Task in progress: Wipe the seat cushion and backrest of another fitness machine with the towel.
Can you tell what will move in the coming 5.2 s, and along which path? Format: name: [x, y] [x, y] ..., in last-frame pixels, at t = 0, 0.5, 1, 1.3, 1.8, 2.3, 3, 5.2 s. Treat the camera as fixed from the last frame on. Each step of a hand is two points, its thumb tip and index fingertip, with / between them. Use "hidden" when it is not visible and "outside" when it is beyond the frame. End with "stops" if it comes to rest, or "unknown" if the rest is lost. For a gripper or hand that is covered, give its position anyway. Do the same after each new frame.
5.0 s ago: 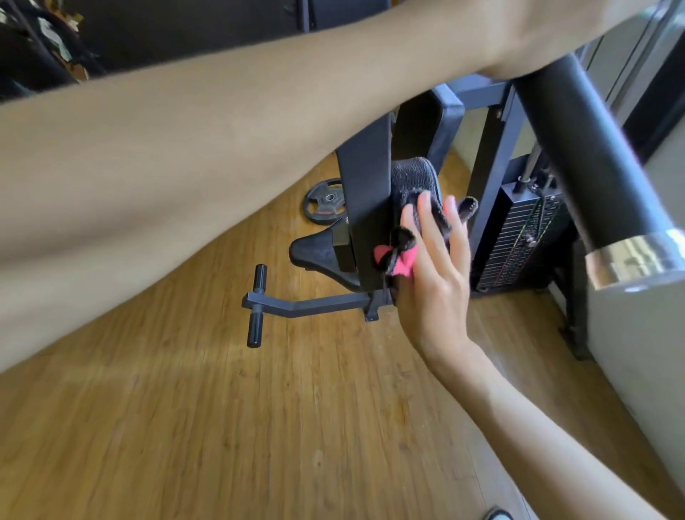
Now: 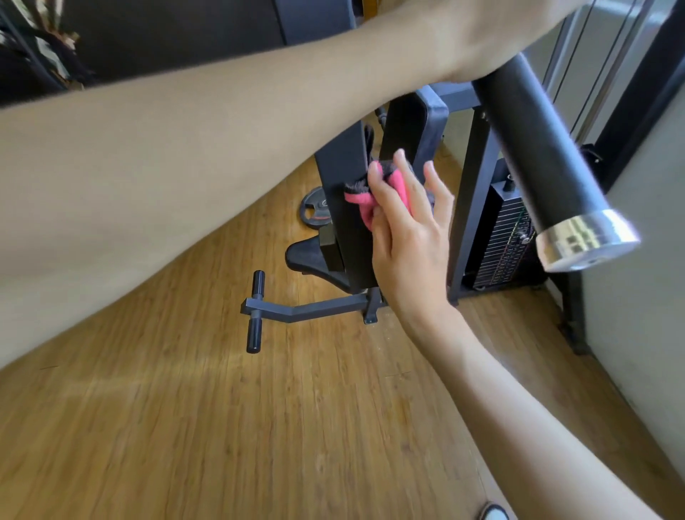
pink and dark gray towel: hidden hidden hidden [396, 209] [396, 223] [407, 247] [403, 297] hidden

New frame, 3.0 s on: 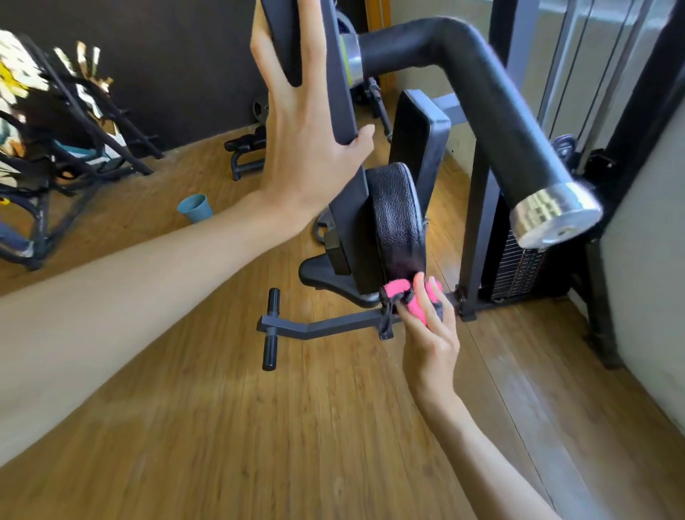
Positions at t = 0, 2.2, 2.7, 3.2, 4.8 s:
pink and dark gray towel: [410, 300] hidden hidden hidden [426, 255]

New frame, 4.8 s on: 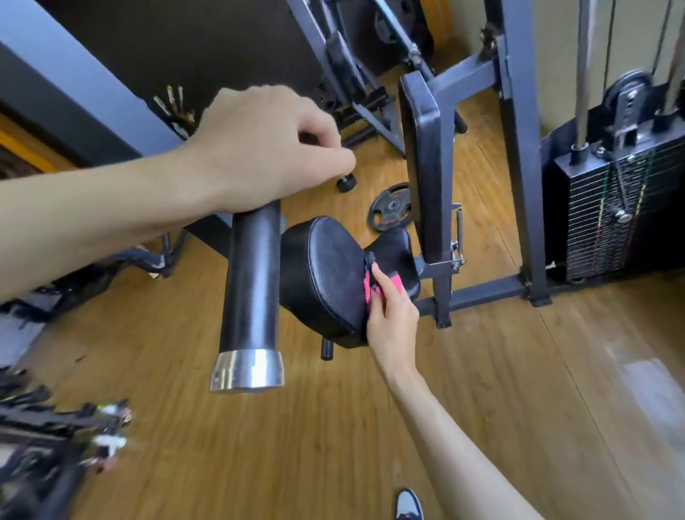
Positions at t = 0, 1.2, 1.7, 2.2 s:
pink and dark gray towel: [380, 282] [366, 254] [359, 242] [368, 255]
left hand: [361, 148]/[344, 163] [354, 158]/[338, 180] unknown
right hand: [374, 289]/[372, 262] [366, 265]/[357, 235] [355, 256]/[342, 229] [352, 251]/[363, 228]

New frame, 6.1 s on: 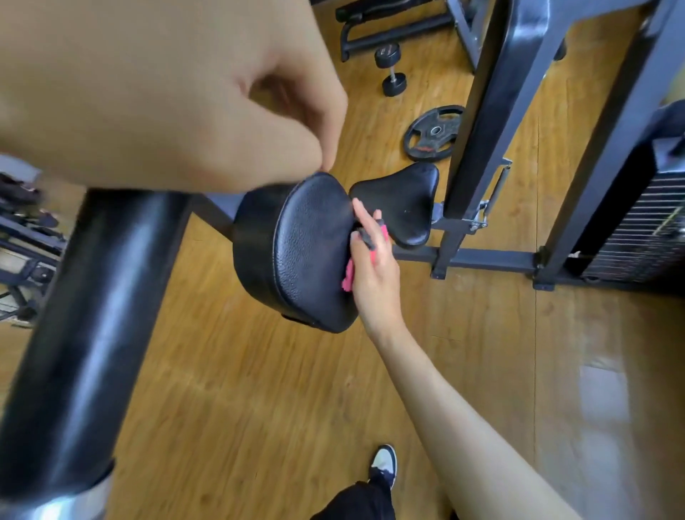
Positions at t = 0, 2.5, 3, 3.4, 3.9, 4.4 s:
pink and dark gray towel: hidden hidden hidden hidden [160, 300] [125, 147]

